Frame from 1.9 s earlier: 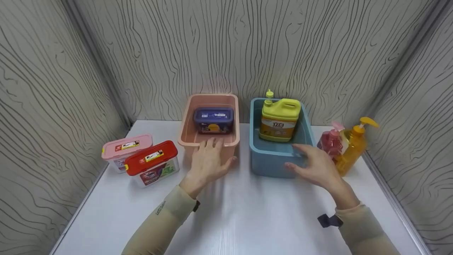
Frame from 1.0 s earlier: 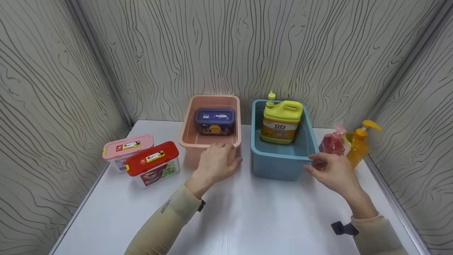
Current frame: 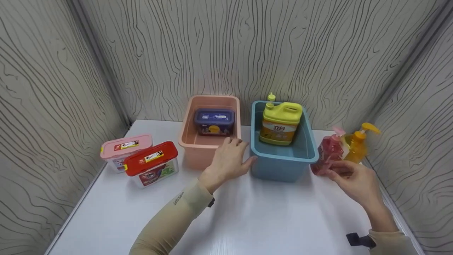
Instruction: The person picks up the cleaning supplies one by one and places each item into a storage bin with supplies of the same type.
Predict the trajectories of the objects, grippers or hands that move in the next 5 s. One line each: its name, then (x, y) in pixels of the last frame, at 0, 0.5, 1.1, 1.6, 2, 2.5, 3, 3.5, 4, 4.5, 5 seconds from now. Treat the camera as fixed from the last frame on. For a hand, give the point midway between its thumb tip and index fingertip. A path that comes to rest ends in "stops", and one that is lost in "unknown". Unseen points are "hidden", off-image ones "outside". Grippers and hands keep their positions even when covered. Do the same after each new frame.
orange pump bottle of dish soap: (353, 152) (353, 152) (353, 152) (353, 152) (353, 152) (348, 155) stops
left hand: (257, 157) (266, 150) stops
right hand: (335, 176) (344, 170) (357, 161) (365, 151) (367, 146) (367, 143) stops

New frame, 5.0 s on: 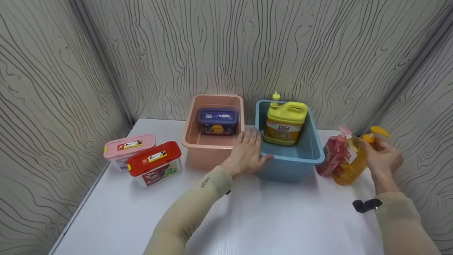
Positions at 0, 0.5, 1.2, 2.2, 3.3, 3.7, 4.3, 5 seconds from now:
orange pump bottle of dish soap: (353, 160) (354, 163) (358, 167) (359, 165) (357, 151) (358, 146) (354, 135) (331, 124)
right hand: (372, 143) (375, 145) (385, 150) (387, 146) (382, 129) (381, 123) (378, 110) (349, 100)

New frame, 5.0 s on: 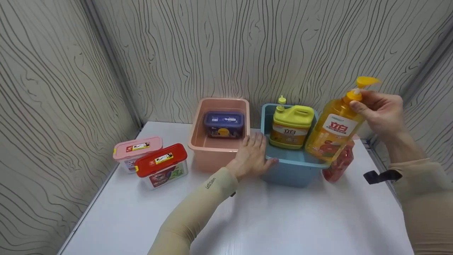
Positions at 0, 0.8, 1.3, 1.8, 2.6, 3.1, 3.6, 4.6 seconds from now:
orange pump bottle of dish soap: (336, 128) (308, 125) (294, 127) (286, 132) (279, 135) stops
right hand: (356, 103) (320, 104) (304, 107) (295, 112) (287, 119) (284, 123) (284, 125) (287, 128)

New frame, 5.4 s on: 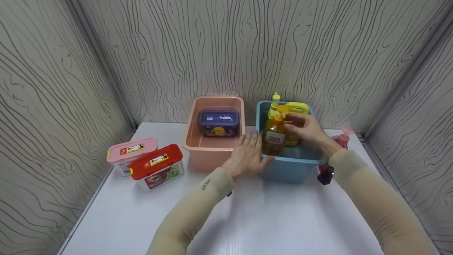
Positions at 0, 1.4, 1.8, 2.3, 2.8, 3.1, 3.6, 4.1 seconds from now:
right hand: (290, 127) (310, 141) (318, 146) (323, 151) (332, 154) (337, 155) (346, 155) (353, 151)

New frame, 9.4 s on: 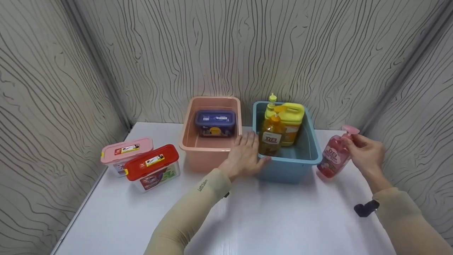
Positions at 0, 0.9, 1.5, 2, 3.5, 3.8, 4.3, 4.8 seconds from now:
pink pump bottle of dish soap: (335, 155) (341, 146) (344, 137) (342, 129) (311, 121) (308, 123) (306, 127) (303, 133)
right hand: (352, 141) (358, 130) (364, 119) (362, 109) (324, 101) (319, 104) (314, 111) (311, 117)

